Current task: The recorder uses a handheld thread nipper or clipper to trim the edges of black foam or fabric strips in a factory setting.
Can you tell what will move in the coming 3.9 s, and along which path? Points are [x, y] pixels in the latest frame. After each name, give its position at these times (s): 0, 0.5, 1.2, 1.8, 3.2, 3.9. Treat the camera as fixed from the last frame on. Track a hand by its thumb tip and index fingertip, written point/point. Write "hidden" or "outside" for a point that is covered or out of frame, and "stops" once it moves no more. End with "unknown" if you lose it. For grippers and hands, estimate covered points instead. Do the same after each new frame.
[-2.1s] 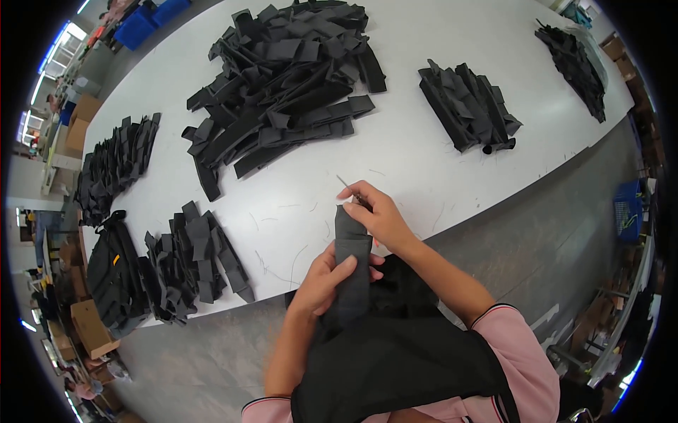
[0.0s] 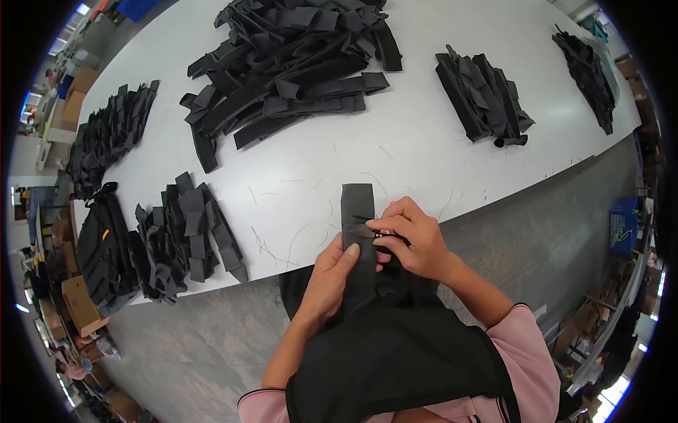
black thread nipper with orange cord: [379, 233] [387, 236] [376, 248] [387, 224] [364, 231] [371, 220]
left hand: [356, 243]/[372, 234] [359, 244]/[374, 236] [347, 243]/[367, 242] [355, 250]/[351, 235] [359, 257]/[358, 237] [359, 256]/[358, 236]
right hand: [380, 238]/[375, 223] [387, 241]/[383, 228] [362, 252]/[367, 242] [376, 230]/[373, 219] [376, 235]/[360, 220] [371, 225]/[364, 210]

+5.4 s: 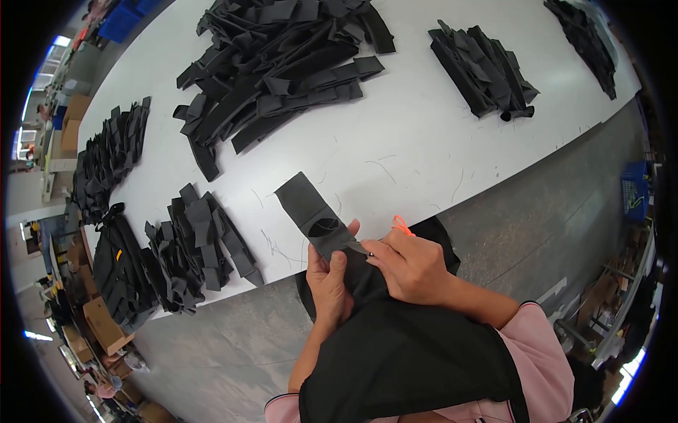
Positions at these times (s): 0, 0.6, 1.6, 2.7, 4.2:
dark gray fabric strap with loop: [337, 241] [345, 242] [356, 250] [332, 226] [314, 221]
black thread nipper with orange cord: [373, 255] [374, 251] [373, 254] [365, 218] [371, 271]
left hand: [341, 249]/[330, 226] [348, 249]/[349, 236] [362, 259]/[365, 246] [327, 224]/[336, 214] [291, 207]/[310, 204]
right hand: [377, 258]/[369, 244] [380, 251]/[373, 239] [382, 256]/[368, 245] [370, 228]/[361, 214] [380, 272]/[366, 261]

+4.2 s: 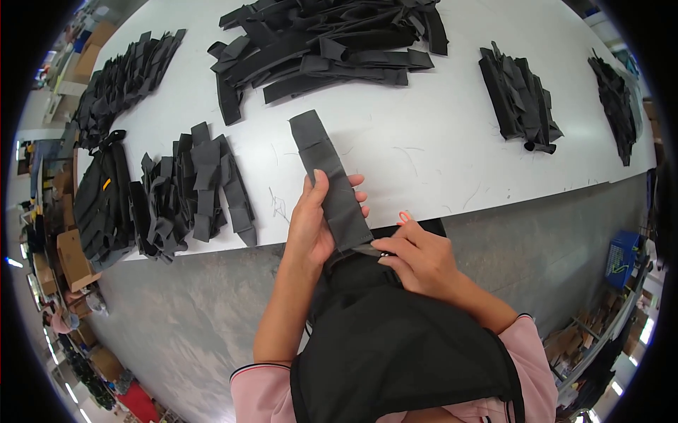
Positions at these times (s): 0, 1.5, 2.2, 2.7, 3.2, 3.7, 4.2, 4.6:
dark gray fabric strap with loop: [334, 188] [332, 185] [335, 186] [336, 190] [337, 190] [344, 191] stops
black thread nipper with orange cord: [381, 254] [378, 277] [393, 240] [394, 248] [425, 224] [393, 244] stops
left hand: [316, 168]/[333, 171] [324, 163]/[338, 168] [327, 169]/[341, 171] [328, 172]/[342, 173] [336, 179]/[344, 177] [342, 179]/[350, 177] [345, 183]/[352, 178] [345, 184]/[353, 180]
right hand: [389, 257]/[381, 241] [378, 272]/[372, 258] [389, 247]/[389, 229] [389, 252]/[390, 234] [413, 239]/[414, 218] [388, 251]/[389, 232] [396, 251]/[392, 235] [395, 251]/[389, 234]

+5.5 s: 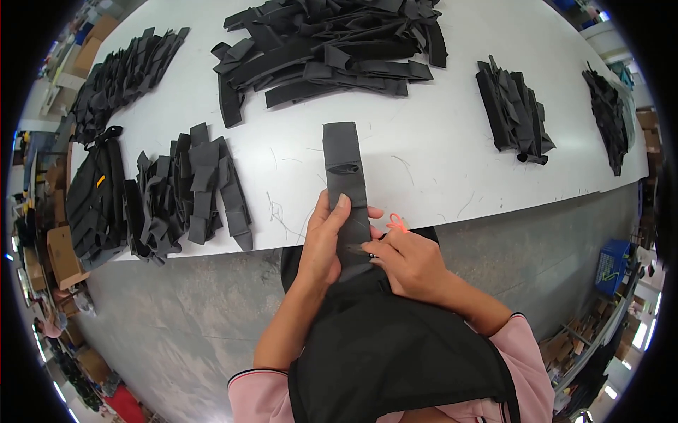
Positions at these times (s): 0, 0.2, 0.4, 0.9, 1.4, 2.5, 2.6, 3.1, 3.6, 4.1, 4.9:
dark gray fabric strap with loop: [349, 201] [352, 204] [355, 210] [369, 225] [349, 240] [360, 226] [363, 227] [351, 215] [362, 214] [366, 220] [365, 222]
black thread nipper with orange cord: [375, 254] [384, 243] [414, 245] [414, 172] [411, 212] [383, 230] [387, 229] [375, 266] [388, 202] [401, 220] [391, 222]
left hand: [345, 193]/[355, 193] [342, 190]/[357, 192] [349, 203]/[356, 191] [372, 241]/[359, 216] [359, 233]/[350, 211] [383, 260]/[361, 214] [386, 262]/[364, 215] [330, 163]/[342, 191] [367, 226]/[362, 209] [366, 217]/[365, 212] [370, 222]/[370, 219]
right hand: [380, 259]/[371, 248] [388, 247]/[384, 230] [393, 249]/[392, 223] [390, 174]/[390, 185] [390, 213]/[393, 197] [385, 235]/[385, 219] [387, 236]/[390, 220] [374, 259]/[366, 244] [376, 222]/[372, 217] [399, 224]/[402, 206] [391, 224]/[392, 207]

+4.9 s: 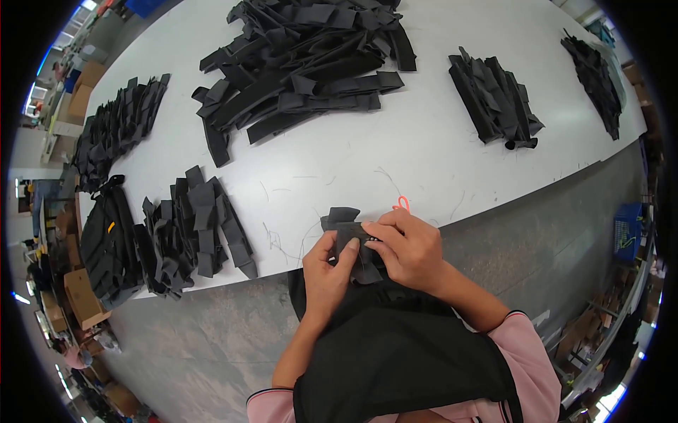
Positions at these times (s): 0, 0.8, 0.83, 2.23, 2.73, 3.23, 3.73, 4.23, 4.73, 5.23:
dark gray fabric strap with loop: [351, 241] [354, 240] [355, 241] [352, 247] [343, 247] [335, 239] [334, 241] [337, 243] [339, 248] [344, 252]
black thread nipper with orange cord: [373, 239] [384, 229] [386, 230] [375, 239] [395, 241] [399, 279] [376, 250] [382, 251] stops
left hand: [355, 241]/[355, 237] [358, 243]/[357, 240] [358, 243]/[357, 240] [341, 230]/[349, 230] [338, 229]/[346, 228] [322, 223]/[331, 220] [320, 225]/[329, 223] [325, 226]/[333, 225] [327, 227]/[329, 242] [333, 230]/[329, 247]
right hand: [375, 240]/[370, 225] [381, 236]/[381, 224] [382, 234]/[382, 221] [361, 242]/[363, 225] [377, 241]/[378, 232] [390, 272]/[387, 267] [375, 257]/[375, 239] [377, 257]/[379, 243] stops

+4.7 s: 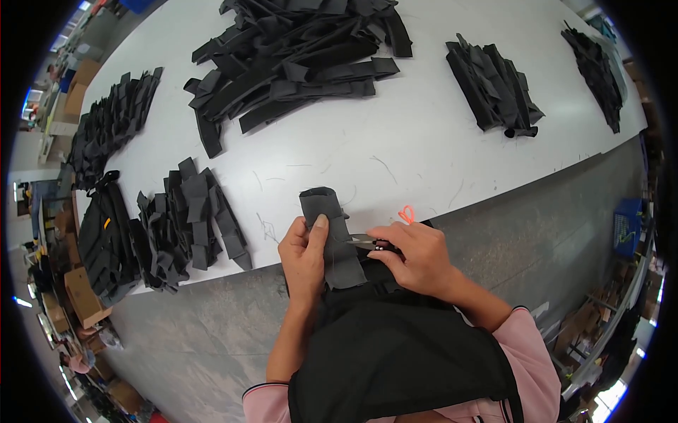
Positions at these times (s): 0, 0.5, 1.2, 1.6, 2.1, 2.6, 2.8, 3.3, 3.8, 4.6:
dark gray fabric strap with loop: [334, 237] [338, 241] [341, 238] [342, 238] [349, 243] [349, 243] [349, 243] [323, 209] [328, 204] [297, 221]
black thread nipper with orange cord: [375, 244] [377, 241] [380, 241] [379, 246] [384, 248] [374, 256] [373, 255] [399, 243] [363, 233] [399, 198]
left hand: [321, 216]/[323, 232] [327, 219]/[323, 237] [335, 216]/[334, 230] [334, 217]/[337, 224] [340, 221]/[346, 222] [340, 220]/[345, 225] [338, 221]/[344, 228] [336, 224]/[335, 217] [323, 198]/[324, 197] [276, 206]/[281, 197]
right hand: [375, 250]/[376, 234] [378, 248]/[377, 232] [378, 252]/[376, 236] [385, 250]/[370, 242] [383, 260]/[382, 244] [378, 260]/[377, 248] [376, 261]/[377, 248] [387, 252]/[385, 236] [351, 245]/[351, 234] [370, 201]/[372, 209]

